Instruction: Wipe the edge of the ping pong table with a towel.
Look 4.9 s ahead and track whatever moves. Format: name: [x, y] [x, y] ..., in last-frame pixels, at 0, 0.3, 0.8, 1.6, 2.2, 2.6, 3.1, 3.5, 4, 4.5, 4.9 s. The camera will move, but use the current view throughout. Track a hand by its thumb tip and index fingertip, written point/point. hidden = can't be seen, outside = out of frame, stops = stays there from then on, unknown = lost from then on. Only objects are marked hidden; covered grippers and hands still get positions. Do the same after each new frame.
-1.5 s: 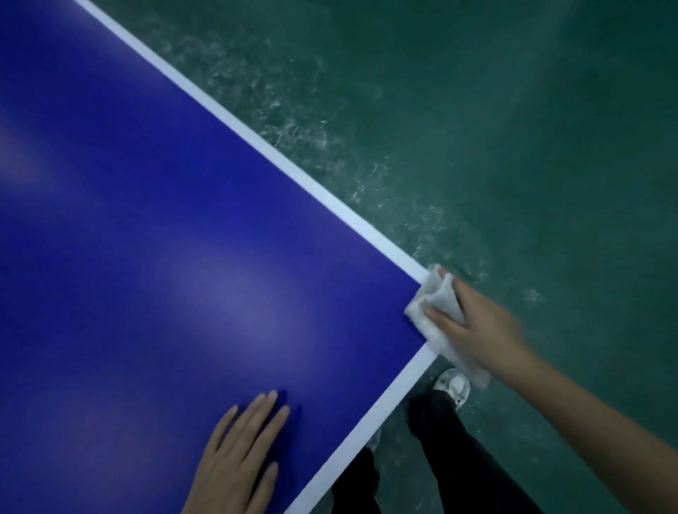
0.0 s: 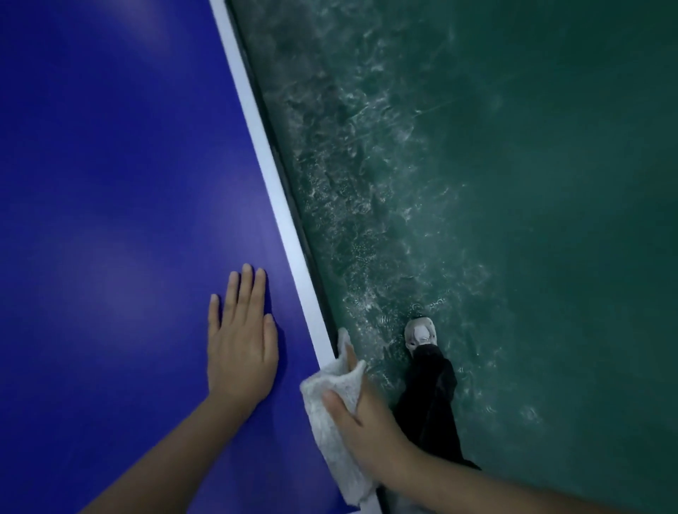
white towel: [332, 413] [297, 277] [280, 217] [270, 180] [255, 133] [255, 129] [227, 30] [235, 67] [226, 33] outside outside
left hand: [266, 313]/[255, 270] [265, 314]/[255, 272] [266, 313]/[258, 273] [265, 298]/[265, 255] [221, 150]/[218, 140] [205, 96]/[194, 82] [210, 107]/[202, 100] [209, 105]/[202, 94] [212, 77]/[203, 47] outside outside
right hand: [318, 386]/[338, 335] [282, 246]/[284, 247] [269, 185]/[271, 196] [256, 147]/[265, 163] [240, 101]/[246, 107] [237, 100]/[252, 101] outside/[219, 19] [222, 39]/[230, 47] [209, 2]/outside outside outside

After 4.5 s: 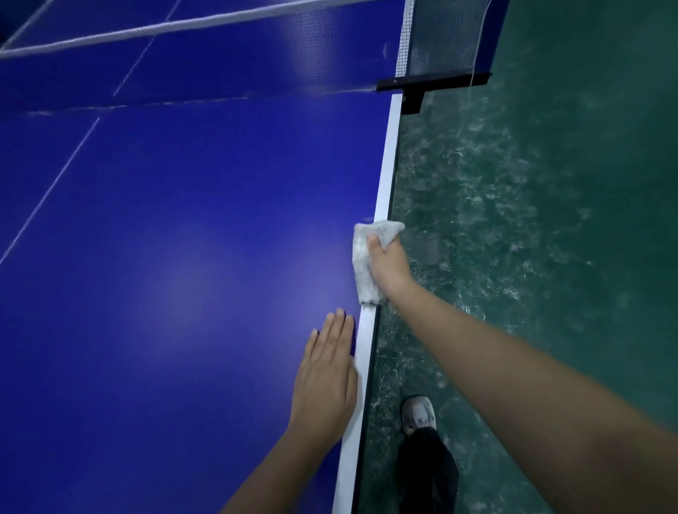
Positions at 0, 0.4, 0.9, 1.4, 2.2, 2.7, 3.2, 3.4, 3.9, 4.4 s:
white towel: [370, 256] [365, 316] [292, 283] [211, 235] [259, 114] [184, 110] hidden hidden hidden [155, 149]
left hand: [344, 357]/[346, 321] [347, 329]/[344, 298] [360, 422]/[363, 386] [300, 356]/[293, 318] [183, 227]/[185, 239] [177, 226]/[172, 225] unknown
right hand: [371, 234]/[372, 233] [353, 291]/[374, 269] [243, 308]/[246, 268] [180, 261]/[162, 233] [230, 126]/[232, 98] [157, 120]/[156, 98] unknown

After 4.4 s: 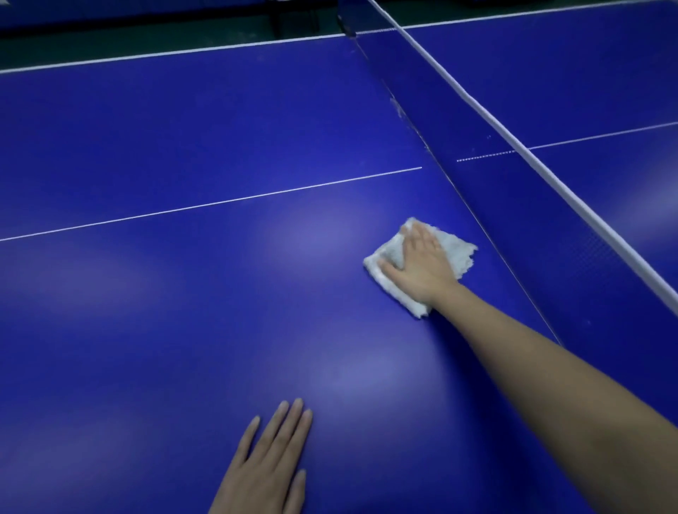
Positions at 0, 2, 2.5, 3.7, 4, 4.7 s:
white towel: [417, 265] outside outside outside outside outside
left hand: [297, 450]/[308, 392] outside outside outside outside outside
right hand: [378, 259]/[403, 230] outside outside outside outside outside

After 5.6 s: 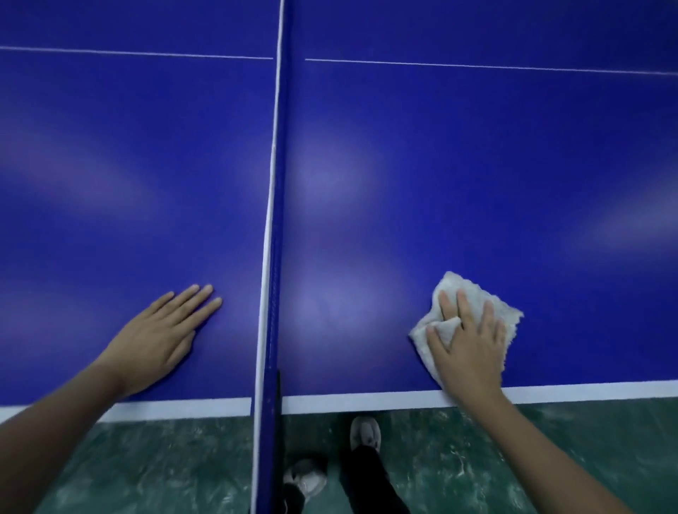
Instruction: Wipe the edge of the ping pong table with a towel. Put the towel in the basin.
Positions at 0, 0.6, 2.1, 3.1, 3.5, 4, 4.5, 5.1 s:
white towel: [464, 326] [352, 374] outside outside outside hidden outside outside
left hand: [199, 322]/[211, 296] [107, 500]/[93, 463] outside unknown
right hand: [429, 323]/[444, 287] [369, 443]/[323, 384] outside outside unknown

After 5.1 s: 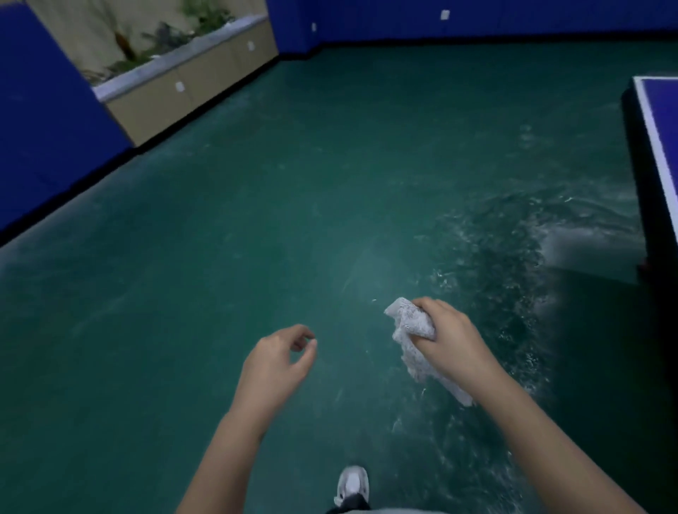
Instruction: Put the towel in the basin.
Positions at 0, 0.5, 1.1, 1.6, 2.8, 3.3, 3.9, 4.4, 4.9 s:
white towel: [417, 341] [443, 244] [526, 127] [570, 85] [648, 7] outside outside outside outside
left hand: [312, 341]/[313, 342] [357, 230]/[357, 233] [467, 120]/[464, 118] [521, 69]/[513, 73] outside outside outside outside outside
right hand: [410, 332]/[404, 308] [437, 236]/[440, 220] [521, 123]/[525, 112] [568, 81]/[574, 73] [648, 5]/outside outside outside outside outside

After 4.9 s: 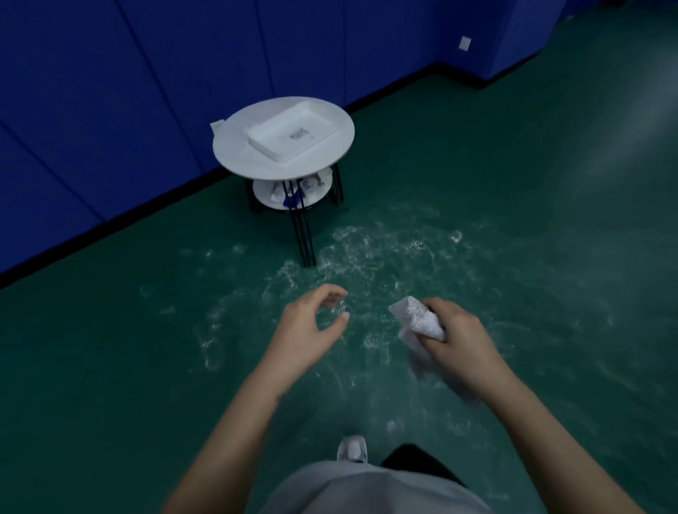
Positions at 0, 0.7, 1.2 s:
white towel: [423, 337] [385, 134] [355, 103]
left hand: [347, 315]/[349, 296] [346, 126]/[346, 116] [325, 105]/[324, 94]
right hand: [414, 333]/[413, 316] [379, 132]/[379, 124] [354, 102]/[351, 99]

